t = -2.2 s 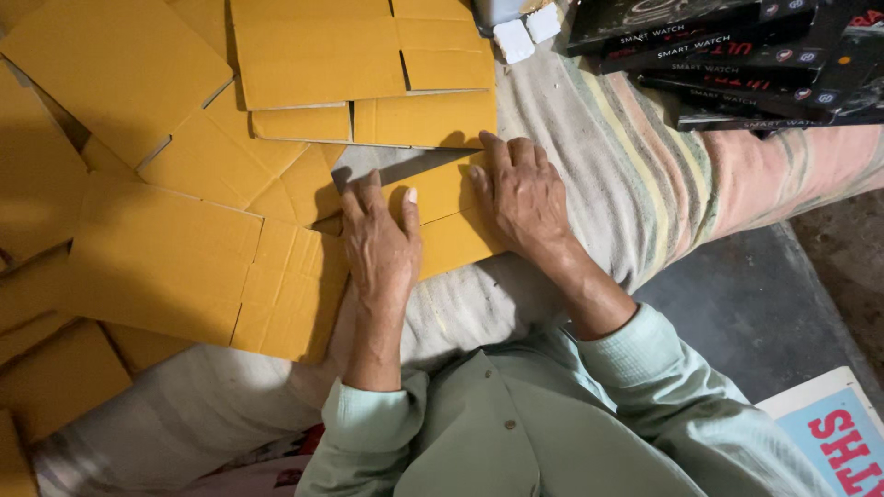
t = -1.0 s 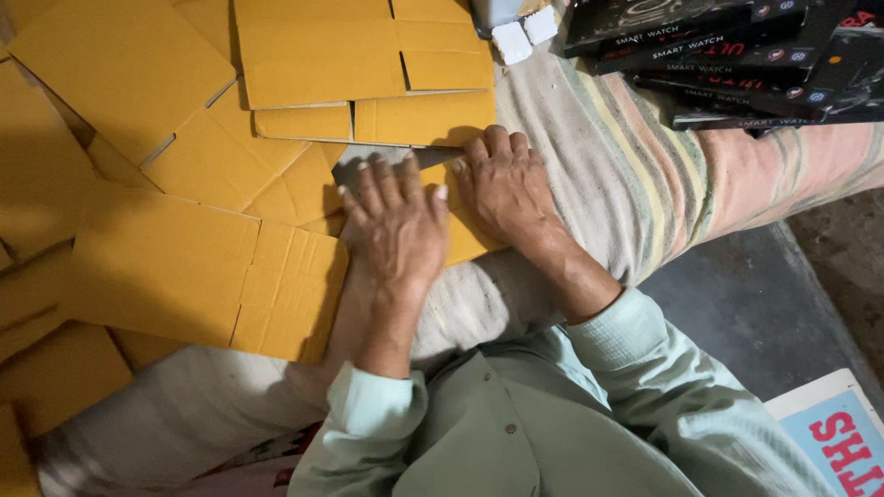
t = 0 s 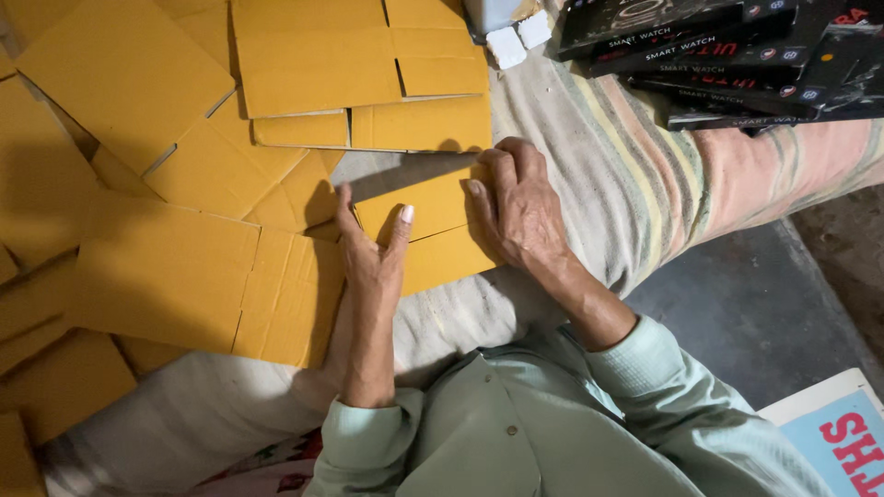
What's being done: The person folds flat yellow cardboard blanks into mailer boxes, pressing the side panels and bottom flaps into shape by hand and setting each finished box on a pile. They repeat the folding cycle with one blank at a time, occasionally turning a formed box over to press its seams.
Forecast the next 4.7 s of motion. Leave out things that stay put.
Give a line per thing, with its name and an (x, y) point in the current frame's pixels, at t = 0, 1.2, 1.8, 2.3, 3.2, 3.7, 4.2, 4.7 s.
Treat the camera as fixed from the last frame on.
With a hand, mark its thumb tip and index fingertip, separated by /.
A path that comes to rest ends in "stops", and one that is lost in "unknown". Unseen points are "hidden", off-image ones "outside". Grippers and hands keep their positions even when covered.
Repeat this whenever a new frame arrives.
yellow cardboard box: (442, 229) (447, 217) (442, 225) (446, 218) (444, 221) (489, 160) (184, 463) hidden
left hand: (409, 204)/(344, 177) (370, 184)/(368, 181) (410, 209)/(368, 177) (444, 221)/(344, 193) (415, 211)/(348, 194) (392, 234)/(393, 219) (415, 241)/(409, 232) (419, 241)/(413, 229)
right hand: (472, 188)/(483, 152) (398, 206)/(411, 139) (453, 189)/(492, 118) (462, 212)/(525, 141) (473, 185)/(517, 138) (557, 148)/(542, 132) (277, 425)/(267, 367) (400, 261)/(388, 250)

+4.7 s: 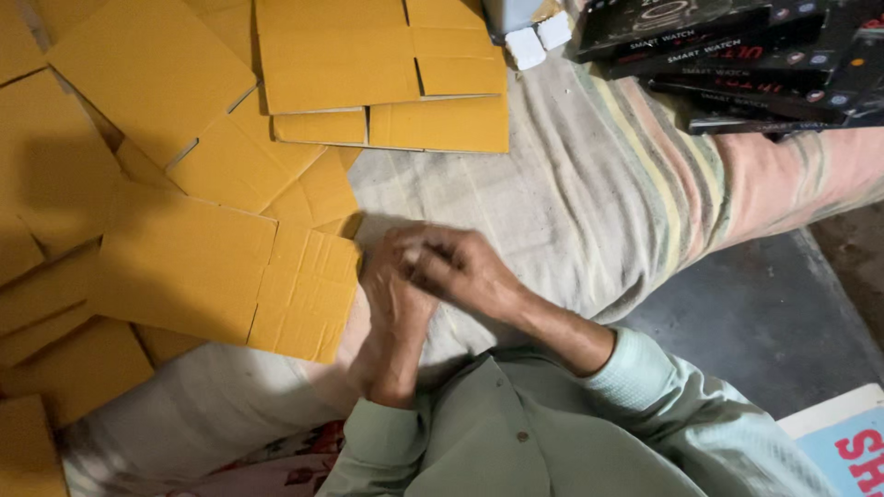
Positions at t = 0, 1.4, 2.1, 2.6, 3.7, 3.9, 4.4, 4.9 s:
yellow cardboard box blank: (225, 271) (437, 193) (447, 218) (457, 206) (452, 190) (452, 198) stops
left hand: (433, 240)/(427, 228) (380, 225)/(368, 197) (304, 252)/(324, 235) (316, 241)/(353, 236) (345, 309)/(319, 190) (387, 293)/(354, 194) (386, 229)/(359, 188) (406, 222)/(354, 159)
right hand: (413, 259)/(401, 248) (623, 62)/(604, 83) (620, 141)/(590, 130) (593, 170)/(528, 148) (612, 217)/(595, 137) (538, 258)/(513, 205) (532, 203)/(564, 132) (528, 169)/(550, 98)

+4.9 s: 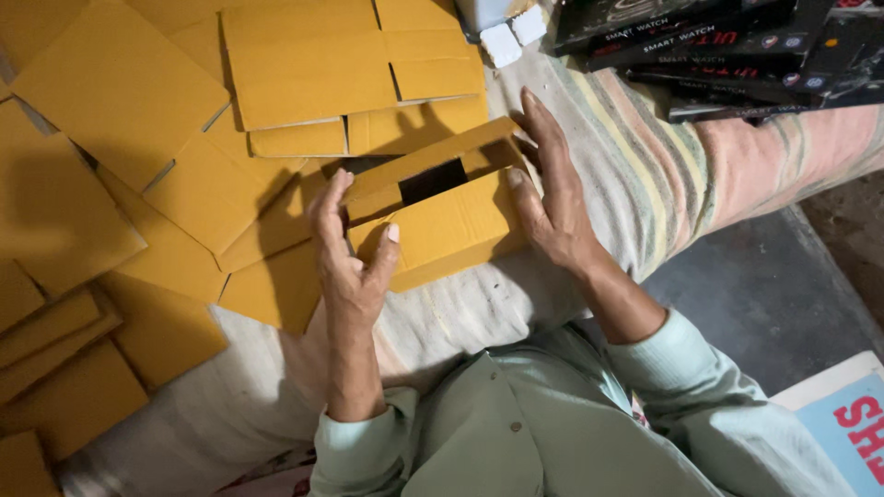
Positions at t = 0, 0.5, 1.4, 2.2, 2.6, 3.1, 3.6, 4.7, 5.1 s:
left hand: (393, 229)/(336, 170) (378, 239)/(352, 187) (476, 190)/(452, 132) (487, 171)/(466, 121) (400, 175)/(381, 160) (405, 177)/(401, 144) (402, 178)/(396, 166) (420, 174)/(409, 170) (414, 172)/(404, 170)
right hand: (511, 169)/(529, 96) (347, 292)/(358, 186) (491, 176)/(496, 118) (493, 171)/(499, 116) (488, 183)/(488, 116) (413, 167)/(414, 128) (418, 164)/(425, 150) (433, 163)/(454, 154) (439, 151)/(455, 147)

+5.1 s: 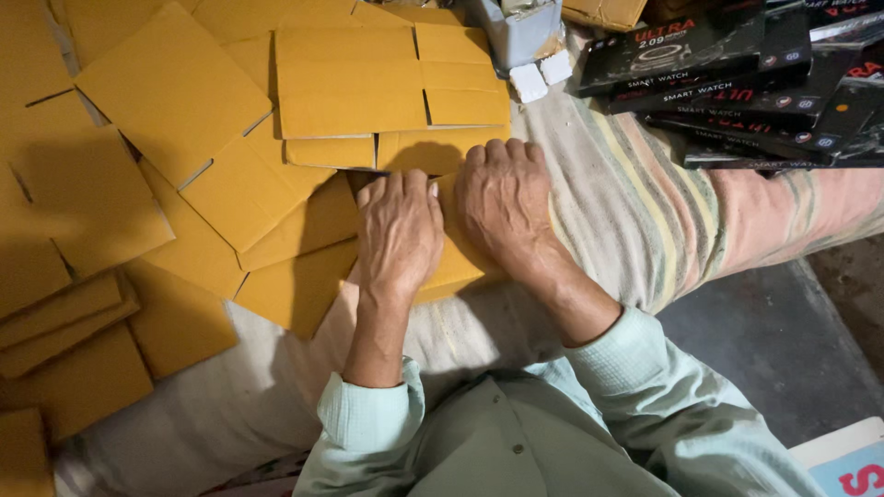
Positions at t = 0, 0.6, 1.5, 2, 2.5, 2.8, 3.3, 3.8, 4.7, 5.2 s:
yellow cardboard box blank: (456, 228) (457, 232) (461, 223) (459, 221) (455, 221) (456, 221) (455, 218) (458, 224) (471, 237) (477, 241)
left hand: (434, 192)/(424, 189) (435, 202)/(428, 188) (458, 291)/(440, 207) (446, 272)/(429, 205) (428, 289)/(408, 216) (439, 290)/(402, 220) (444, 282)/(416, 221) (403, 222)/(375, 169) (380, 254)/(381, 208) (381, 258)/(383, 216)
right hand: (460, 174)/(476, 172) (441, 199)/(458, 183) (461, 250)/(452, 183) (471, 239)/(459, 184) (484, 255)/(476, 190) (499, 261)/(487, 195) (495, 256)/(476, 203) (506, 207)/(499, 172) (390, 302)/(389, 226) (406, 267)/(420, 198)

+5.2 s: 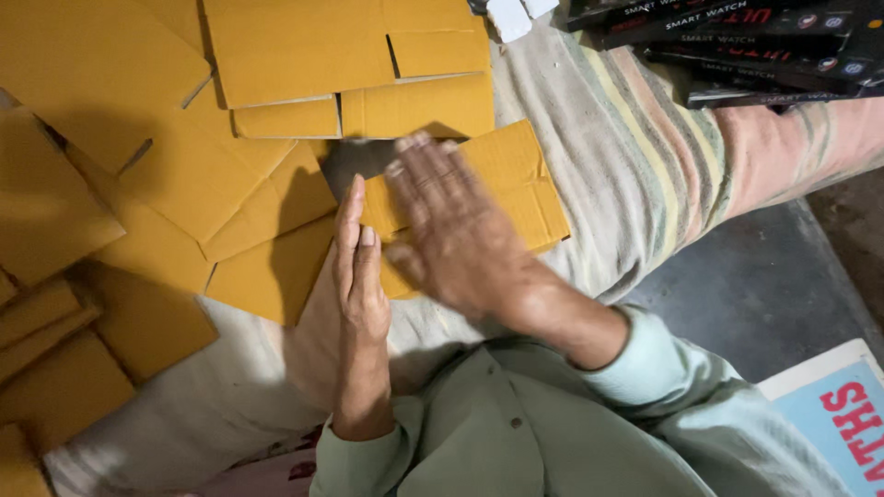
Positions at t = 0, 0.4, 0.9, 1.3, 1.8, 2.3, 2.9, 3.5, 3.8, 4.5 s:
yellow cardboard box blank: (464, 207) (449, 218) (439, 220) (440, 213) (451, 205) stops
left hand: (362, 234)/(360, 187) (395, 224)/(362, 176) (372, 216)/(331, 176) (395, 221)/(366, 170) (436, 208)/(412, 160) (430, 180)/(409, 150) (421, 180)/(405, 164) (416, 178)/(403, 158) (408, 191)/(400, 154) (423, 165)/(414, 171)
right hand: (389, 243)/(397, 164) (447, 203)/(468, 124) (467, 193)/(491, 116) (461, 210)/(470, 135) (468, 223)/(469, 146) (443, 175)/(454, 136) (454, 169)/(470, 147) (464, 152)/(477, 128) (424, 195)/(410, 148) (440, 152)/(466, 153)

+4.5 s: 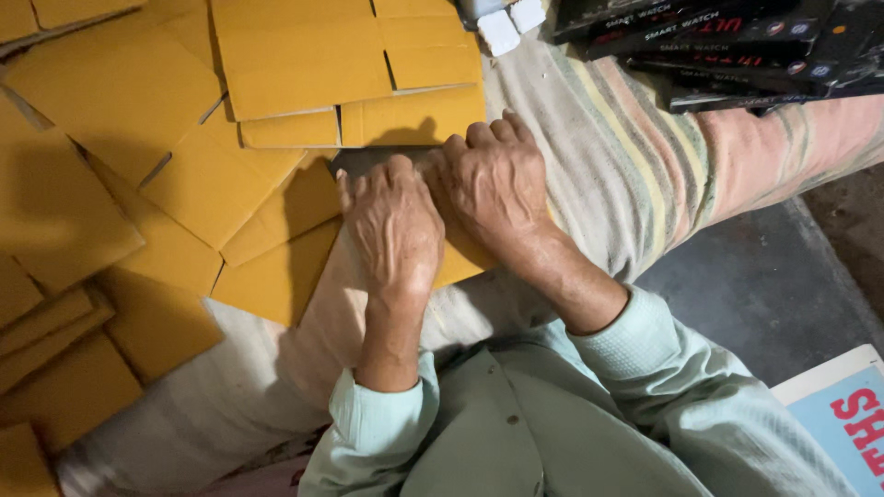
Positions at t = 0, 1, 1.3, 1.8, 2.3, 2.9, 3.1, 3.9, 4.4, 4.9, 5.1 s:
left hand: (419, 171)/(411, 177) (420, 181)/(411, 188) (422, 180)/(411, 187) (423, 183)/(411, 176) (420, 181)/(401, 166) (415, 189)/(397, 173) (414, 194)/(398, 174) (425, 198)/(407, 162) stops
right hand: (435, 159)/(461, 160) (434, 171)/(466, 169) (440, 168)/(467, 165) (432, 181)/(455, 165) (433, 182)/(450, 154) (446, 179)/(468, 162) (447, 181)/(469, 160) (444, 182)/(456, 153) (448, 182)/(458, 155) (440, 188)/(455, 150) (438, 193)/(454, 150)

